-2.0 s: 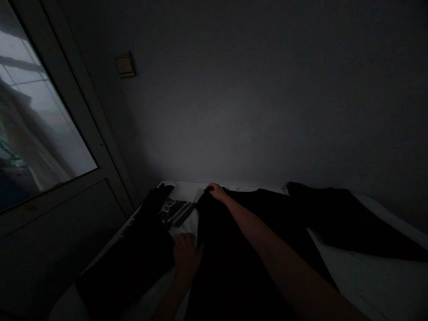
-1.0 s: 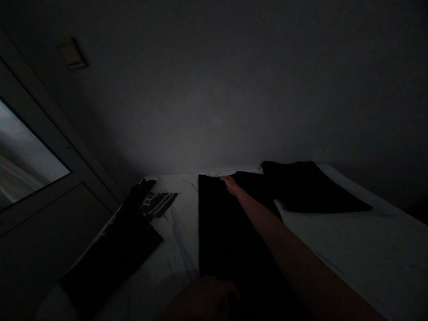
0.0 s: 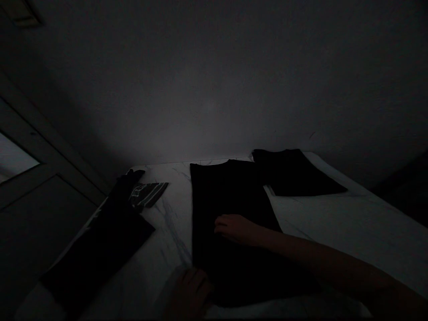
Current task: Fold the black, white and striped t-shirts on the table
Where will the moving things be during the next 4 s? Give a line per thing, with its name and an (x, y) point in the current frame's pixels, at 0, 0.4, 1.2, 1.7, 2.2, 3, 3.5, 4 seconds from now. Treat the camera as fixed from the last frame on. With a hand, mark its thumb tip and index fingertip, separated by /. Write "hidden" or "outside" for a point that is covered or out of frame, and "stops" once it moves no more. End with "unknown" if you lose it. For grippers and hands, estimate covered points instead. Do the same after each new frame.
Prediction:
black t-shirt: (234, 220) (233, 221) (231, 215) (235, 199) (227, 203) (226, 201) (228, 211) (225, 218)
left hand: (208, 305)/(213, 292) (201, 295)/(209, 298) (205, 210)/(206, 200) (205, 209)/(207, 198) (205, 208)/(206, 198) (267, 174)/(267, 169) (255, 162)/(250, 159) (227, 167)/(223, 165)
right hand: (221, 235)/(214, 235) (219, 252)/(216, 252) (205, 191)/(204, 193) (187, 173)/(191, 167) (252, 219)/(250, 203) (272, 238)/(261, 221) (272, 234)/(263, 221) (267, 254)/(250, 239)

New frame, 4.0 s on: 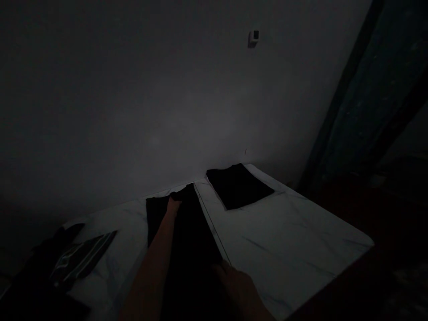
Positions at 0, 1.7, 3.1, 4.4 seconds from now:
black t-shirt: (186, 254) (184, 320) (185, 276) (235, 188)
left hand: (184, 195)/(180, 194) outside (147, 255)/(138, 249) (226, 193)/(217, 181)
right hand: (228, 282)/(212, 270) (243, 313)/(234, 302) (201, 226)/(209, 219) (244, 175)/(241, 170)

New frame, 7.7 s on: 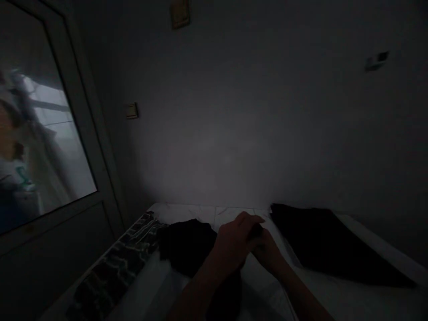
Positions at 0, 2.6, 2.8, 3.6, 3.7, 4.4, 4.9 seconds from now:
black t-shirt: (201, 254) (225, 246) (229, 240) (258, 258) (255, 261) (243, 260) (245, 258)
right hand: (244, 238)/(239, 232) (291, 220)/(298, 219) (291, 209)/(294, 211) (286, 202)/(283, 209) (286, 201)/(280, 209) (248, 229)/(247, 223) (255, 226)/(256, 225)

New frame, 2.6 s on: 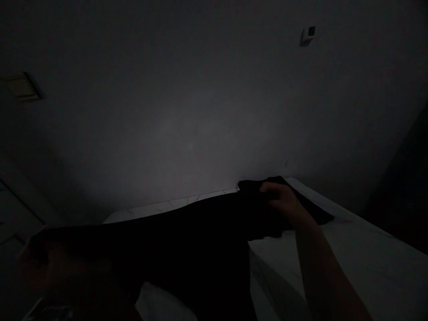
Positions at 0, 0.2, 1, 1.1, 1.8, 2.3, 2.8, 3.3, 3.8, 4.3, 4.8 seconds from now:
black t-shirt: (194, 250) (195, 247) (228, 254) (226, 258) (212, 265) (215, 261) (216, 263) (210, 272) (213, 273) (210, 263) (194, 180)
right hand: (255, 200)/(260, 198) (254, 190)/(257, 192) (248, 185)/(247, 192) (249, 185)/(244, 193) (214, 225)/(213, 218) (222, 219)/(223, 218) (230, 203)/(225, 206) (211, 230)/(206, 230) (223, 223)/(215, 222) (229, 210)/(227, 207) (234, 108)/(242, 114)

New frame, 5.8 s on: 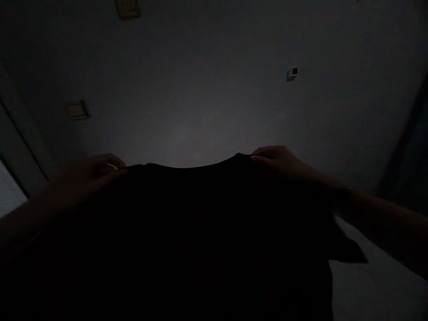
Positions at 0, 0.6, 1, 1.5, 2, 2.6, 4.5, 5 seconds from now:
black t-shirt: (194, 259) (208, 282) (208, 260) (210, 257) (207, 262) (208, 264) (209, 264) (208, 244)
left hand: (122, 169)/(117, 172) (180, 217)/(179, 218) (179, 210)/(179, 210) (208, 213)/(210, 208) (235, 217)/(229, 208) (236, 220)/(232, 210) (160, 255)/(161, 254) (166, 230)/(162, 230)
right hand: (249, 158)/(250, 165) (224, 210)/(225, 211) (222, 202)/(224, 203) (227, 203)/(234, 204) (234, 210)/(239, 208) (232, 206)/(231, 203) unknown

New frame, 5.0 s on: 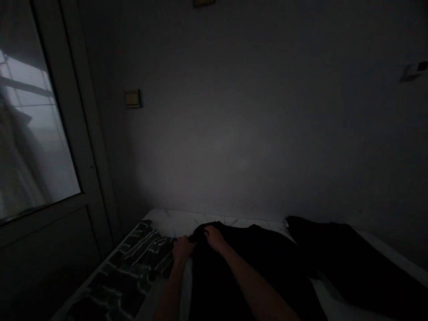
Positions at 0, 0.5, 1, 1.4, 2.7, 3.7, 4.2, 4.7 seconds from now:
black t-shirt: (247, 281) (250, 286) (252, 298) (240, 294) outside outside outside outside
left hand: (194, 242)/(189, 241) (182, 239)/(181, 235) (201, 237)/(203, 230) (201, 241)/(200, 230) unknown
right hand: (207, 234)/(202, 230) (202, 234)/(201, 226) (203, 233)/(201, 225) (246, 260)/(249, 246) (256, 254)/(249, 247) outside unknown

